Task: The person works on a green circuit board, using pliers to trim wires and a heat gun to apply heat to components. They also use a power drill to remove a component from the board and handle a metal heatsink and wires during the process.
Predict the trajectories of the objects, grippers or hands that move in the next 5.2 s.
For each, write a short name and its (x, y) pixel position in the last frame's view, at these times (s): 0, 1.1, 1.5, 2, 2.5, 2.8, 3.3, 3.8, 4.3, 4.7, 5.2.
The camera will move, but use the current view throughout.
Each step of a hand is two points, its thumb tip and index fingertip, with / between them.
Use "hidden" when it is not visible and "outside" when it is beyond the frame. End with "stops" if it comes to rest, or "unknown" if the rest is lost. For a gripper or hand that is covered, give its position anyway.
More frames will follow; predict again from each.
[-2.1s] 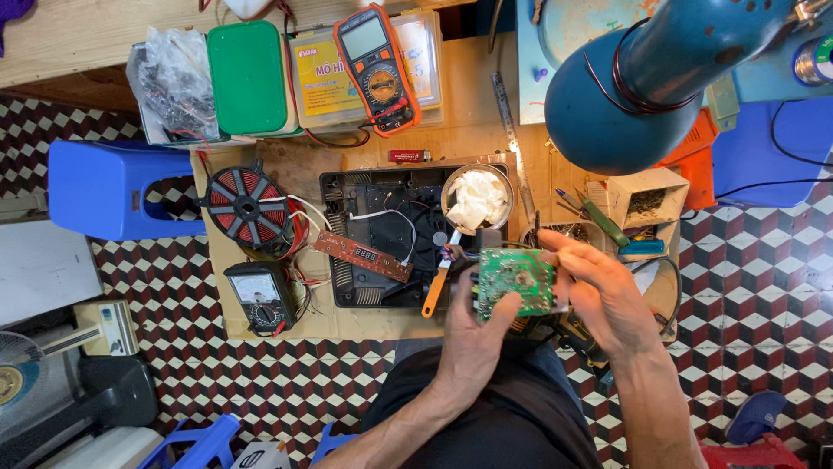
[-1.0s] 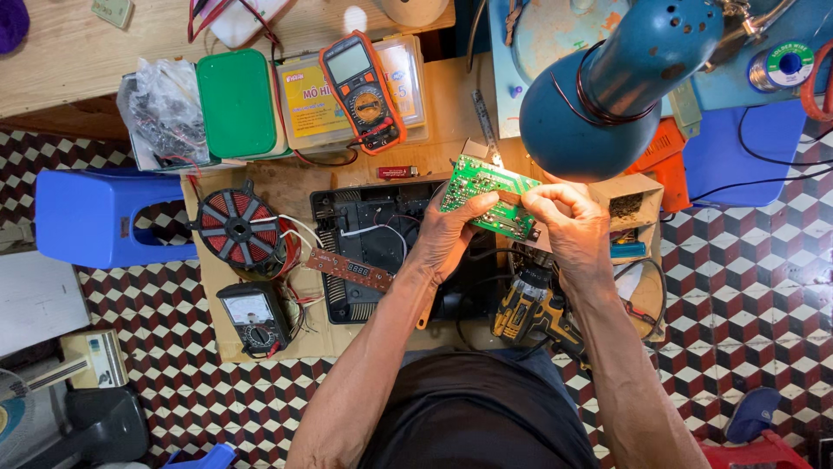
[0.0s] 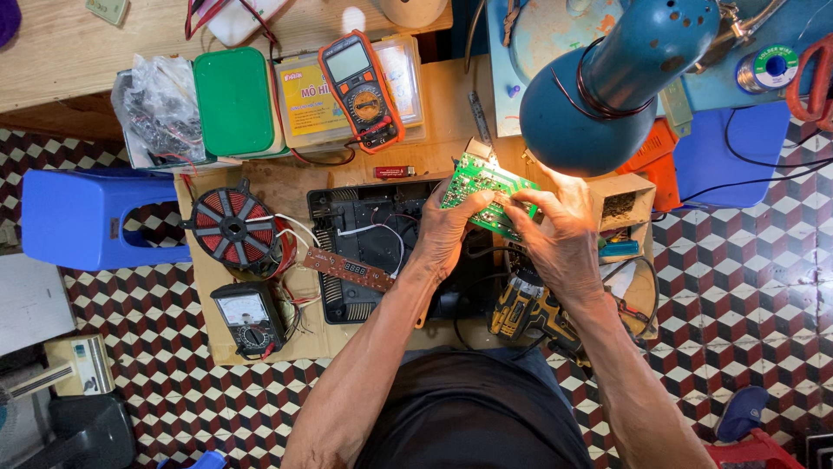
right hand: (507, 213)/(521, 195) (508, 208)/(519, 194) (509, 207)/(520, 193) (506, 208)/(517, 194) (506, 209)/(517, 195) (506, 210)/(515, 194) (505, 209)/(512, 192) (501, 210)/(511, 194) (540, 186)/(548, 162) (530, 192)/(546, 171) (521, 192)/(544, 171)

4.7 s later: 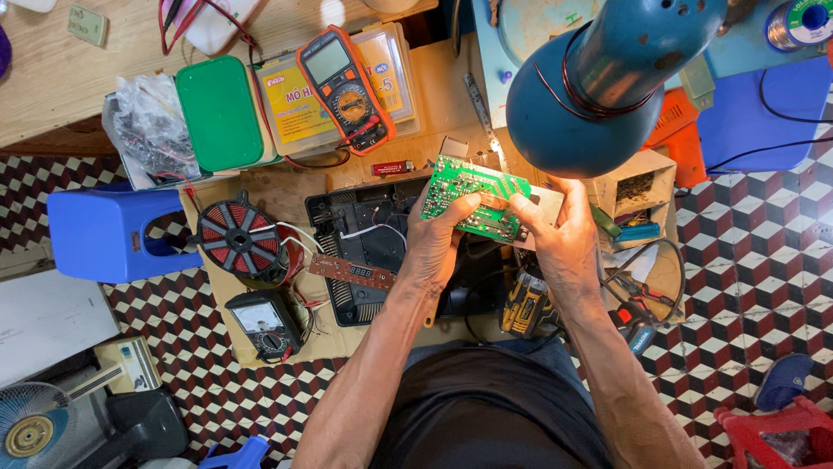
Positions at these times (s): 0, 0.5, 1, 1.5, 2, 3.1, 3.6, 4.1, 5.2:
green circuit board with heatsink: (485, 203) (488, 201) (489, 197) (490, 195) (492, 193) (487, 191) (488, 191) (487, 191) (500, 187)
small thin copper-colored strip: (492, 201) (492, 197) (493, 195) (494, 194) (497, 192) (495, 190) (495, 190) (494, 190) (507, 185)
left hand: (475, 200)/(467, 175) (478, 198)/(468, 172) (479, 196)/(468, 170) (478, 193)/(470, 171) (483, 190)/(474, 170) (481, 186)/(472, 168) (480, 188)/(473, 170) (480, 188)/(472, 167) (494, 181)/(488, 163)

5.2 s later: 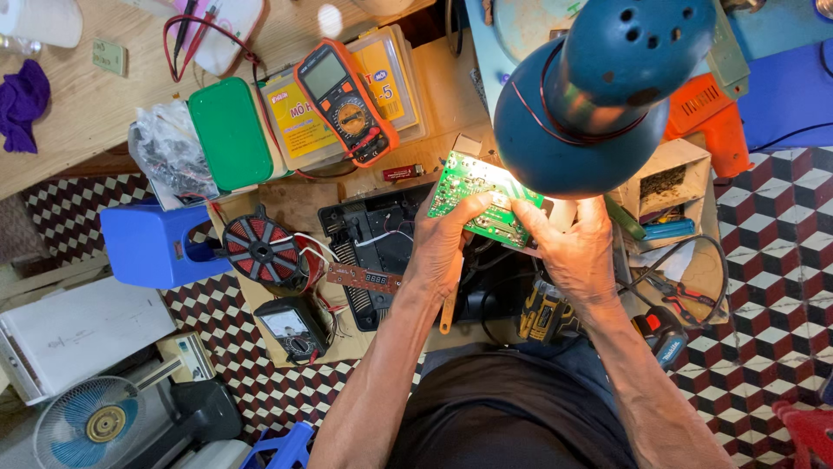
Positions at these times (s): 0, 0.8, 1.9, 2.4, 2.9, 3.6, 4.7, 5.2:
left hand: (484, 198)/(480, 176) (474, 195)/(479, 173) (464, 196)/(469, 178) (464, 199)/(469, 181) (473, 207)/(474, 181) stops
right hand: (519, 205)/(538, 177) (509, 208)/(518, 187) (506, 212)/(519, 193) (502, 216)/(513, 196) (503, 215)/(513, 197) (533, 202)/(540, 176) (515, 207)/(519, 184) (510, 207)/(521, 182)

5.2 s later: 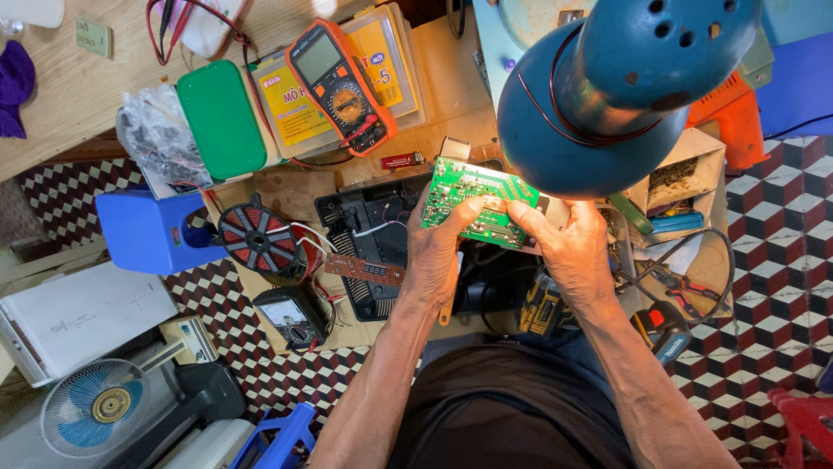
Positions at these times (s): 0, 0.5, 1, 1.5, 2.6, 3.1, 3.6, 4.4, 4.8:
green circuit board with heatsink: (488, 206) (486, 209) (486, 209) (486, 207) (487, 206) (483, 212) (472, 211) (470, 209) (455, 217)
small thin copper-colored strip: (495, 203) (490, 208) (491, 208) (491, 207) (496, 206) (492, 209) (481, 208) (485, 201) (506, 187)
left hand: (478, 204)/(471, 177) (473, 209)/(466, 177) (474, 208)/(467, 177) (475, 206)/(468, 177) (475, 203)/(468, 178) (471, 209)/(464, 180) (458, 210)/(454, 183) (450, 210)/(445, 184) (421, 217)/(425, 202)
right hand: (515, 207)/(528, 179) (510, 213)/(536, 174) (508, 212)/(534, 177) (510, 210)/(533, 175) (522, 206)/(532, 180) (545, 203)/(549, 182) (517, 210)/(519, 204) (515, 201)/(507, 202) (539, 195)/(530, 178)

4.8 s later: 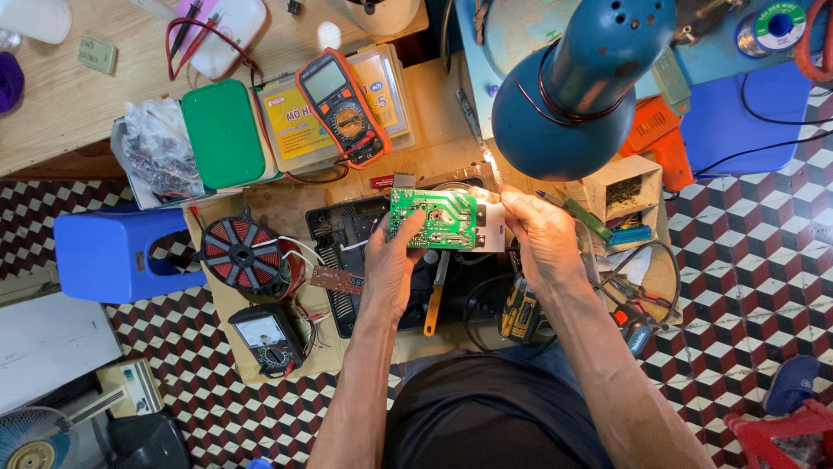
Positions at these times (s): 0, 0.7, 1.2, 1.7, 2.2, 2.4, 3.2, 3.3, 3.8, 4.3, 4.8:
small thin copper-colored strip: (485, 195) (511, 211) (526, 245) (474, 269) (456, 288) (474, 302) (498, 285) (501, 276) (524, 242) (546, 224) (547, 218)
red-handled scissors: (817, 39) (817, 39) (817, 39) (817, 39) (817, 39) (817, 39) (817, 39) outside outside (678, 332) (576, 293)
left hand: (416, 216)/(417, 207) (434, 249)/(428, 229) (520, 264)/(518, 236) (462, 270)/(464, 258) (443, 291)/(446, 279) (461, 304)/(465, 291) (483, 289)/(484, 280) (480, 283)/(481, 274) (503, 241)/(513, 238) (520, 219)/(528, 221) (530, 216)/(535, 213)
right hand: (513, 199)/(504, 190) (542, 225)/(536, 196) (557, 254)/(546, 226) (658, 350)/(649, 336) (700, 331)/(696, 338) (670, 309)/(672, 309) outside outside outside (628, 374)/(638, 327) (558, 302)/(550, 309)

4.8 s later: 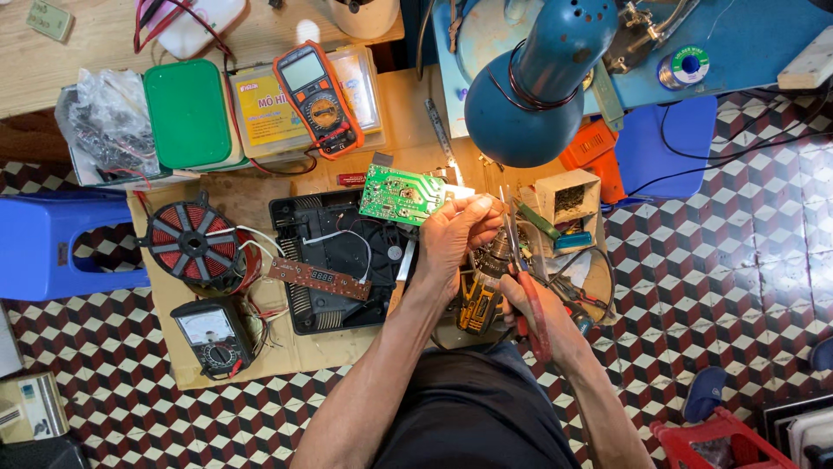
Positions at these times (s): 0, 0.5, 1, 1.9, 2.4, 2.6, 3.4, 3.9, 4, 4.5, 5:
small thin copper-colored strip: (497, 206) (495, 206) (497, 207) (496, 210) (495, 209) (497, 209) (517, 245) (522, 252) (521, 250) (524, 248) (517, 238)
red-handled scissors: (521, 274) (515, 259) (516, 255) (514, 258) (512, 256) (512, 255) (531, 293) (544, 289) (544, 286) (550, 281) (551, 293)
left hand: (484, 202)/(487, 203) (482, 201)/(488, 202) (484, 203)/(491, 205) (482, 207)/(490, 206) (481, 204)/(490, 205) (481, 206)/(490, 205) (504, 234)/(510, 241) (514, 237)/(515, 245) (514, 235)/(517, 245) (519, 237)/(514, 243) (509, 226)/(521, 237)
right hand: (506, 281)/(497, 293) (504, 269)/(492, 285) (504, 265)/(492, 284) (496, 277)/(500, 291) (497, 279)/(499, 289) (498, 276)/(496, 286) (505, 307)/(503, 325) (519, 301)/(514, 299) (520, 300)/(514, 298) (521, 292)/(510, 293) (520, 306)/(517, 310)

